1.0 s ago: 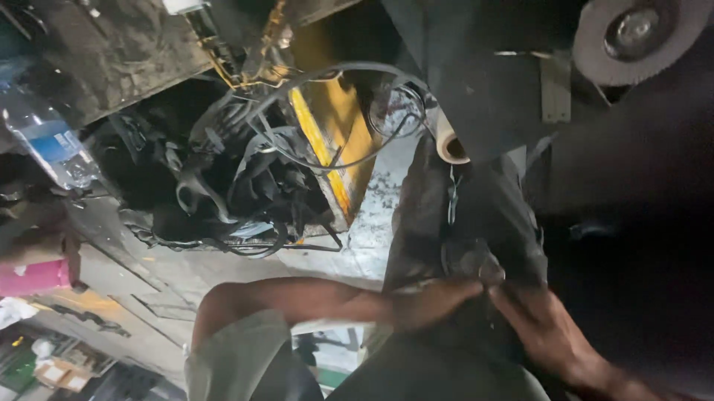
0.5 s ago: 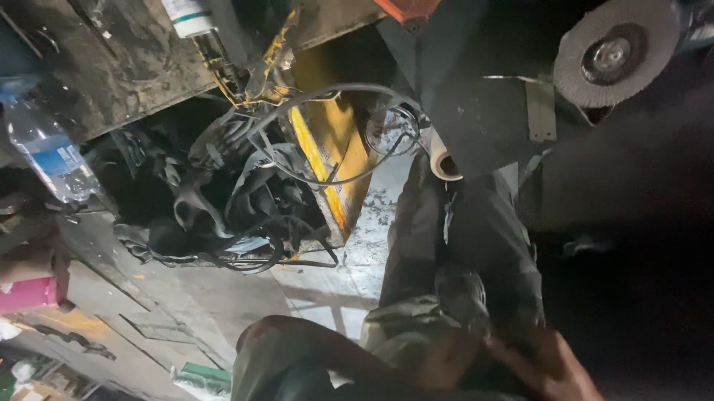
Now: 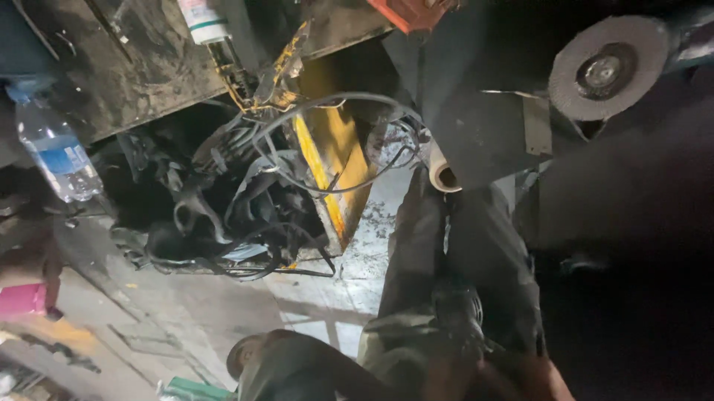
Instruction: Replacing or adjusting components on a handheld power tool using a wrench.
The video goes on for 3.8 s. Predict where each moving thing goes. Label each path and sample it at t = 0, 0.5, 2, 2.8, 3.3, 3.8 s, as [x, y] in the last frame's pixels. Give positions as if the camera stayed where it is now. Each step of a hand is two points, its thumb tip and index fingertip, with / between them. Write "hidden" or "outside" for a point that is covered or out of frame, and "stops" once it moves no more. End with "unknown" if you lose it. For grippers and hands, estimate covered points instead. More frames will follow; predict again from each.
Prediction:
teal die grinder: [457, 321] [470, 222] [519, 254] hidden hidden hidden
metal wrench: [513, 314] [517, 296] hidden hidden hidden hidden
black power cord: [335, 192] [335, 192] [335, 192] [454, 179] [497, 99] [397, 152]
right hand: [492, 364]/[489, 352] [495, 302]/[500, 309] outside unknown

